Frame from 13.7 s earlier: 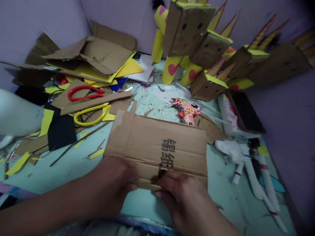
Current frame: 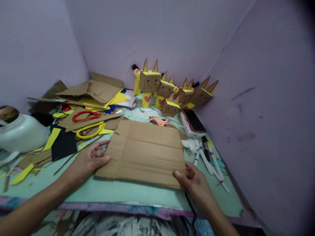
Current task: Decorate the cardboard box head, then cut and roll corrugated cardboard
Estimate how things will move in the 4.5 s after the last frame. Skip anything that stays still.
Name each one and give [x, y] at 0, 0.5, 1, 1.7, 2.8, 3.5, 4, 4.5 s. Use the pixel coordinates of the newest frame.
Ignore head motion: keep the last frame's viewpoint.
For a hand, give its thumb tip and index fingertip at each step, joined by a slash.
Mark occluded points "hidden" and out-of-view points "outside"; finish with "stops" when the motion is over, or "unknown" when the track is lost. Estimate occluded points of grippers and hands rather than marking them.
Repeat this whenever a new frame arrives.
brown corrugated cardboard sheet: [144, 153] [141, 148] [140, 158] [143, 165] [145, 163] [145, 160] [145, 156] [146, 156]
left hand: [113, 156]/[112, 143] [120, 176]/[137, 163] [132, 191]/[140, 182] [135, 207]/[141, 208] [140, 198]/[148, 190] [132, 191]/[142, 193] [142, 175]/[141, 181] [136, 178]/[145, 174]
right hand: [174, 170]/[174, 161] [150, 188]/[152, 168] [153, 184]/[146, 175] [159, 203]/[149, 192] [154, 182]/[153, 191] [157, 188]/[152, 183] [157, 174]/[153, 174] [157, 179]/[152, 171]

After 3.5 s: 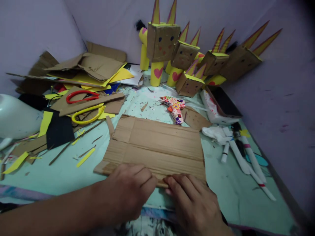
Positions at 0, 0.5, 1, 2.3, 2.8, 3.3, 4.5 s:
brown corrugated cardboard sheet: [155, 151] [154, 146] [155, 147] [155, 137] [155, 137] [151, 153] [152, 147]
left hand: [139, 189]/[151, 192] [151, 170]/[149, 177] [143, 175]/[155, 170] [146, 147]/[151, 151] [151, 154]/[156, 151] [145, 173]/[156, 169] [150, 144]/[156, 141]
right hand: [171, 189]/[164, 180] [170, 171]/[165, 169] [170, 177]/[163, 166] [174, 150]/[165, 146] [168, 147]/[168, 151] [172, 177]/[165, 167] [173, 150]/[169, 143]

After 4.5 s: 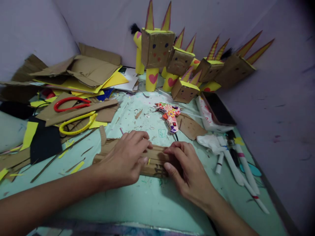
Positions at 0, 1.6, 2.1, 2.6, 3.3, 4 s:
brown corrugated cardboard sheet: [145, 159] [143, 167] [146, 163] [146, 164] [147, 157] [148, 147]
left hand: [143, 157]/[149, 152] [140, 175]/[145, 182] [147, 163]/[148, 164] [148, 167]/[148, 166] [131, 173]/[149, 158] [123, 148]/[131, 141]
right hand: [167, 163]/[163, 155] [158, 179]/[151, 174] [158, 167]/[153, 162] [157, 171]/[156, 165] [156, 173]/[155, 159] [161, 157]/[154, 146]

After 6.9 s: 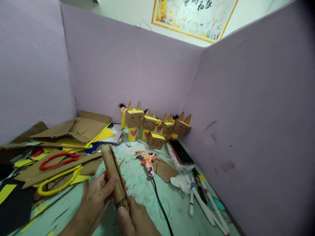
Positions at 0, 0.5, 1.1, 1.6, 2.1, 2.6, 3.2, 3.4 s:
brown corrugated cardboard sheet: [118, 190] [117, 194] [122, 191] [128, 194] [122, 213] [131, 210] [141, 201] [145, 195]
right hand: [118, 209]/[118, 203] [118, 210]/[114, 210] [120, 200]/[115, 212] [131, 230]/[127, 191] [132, 205]/[126, 201] [125, 215]/[122, 196] [150, 179]/[147, 184] [160, 174]/[158, 176]

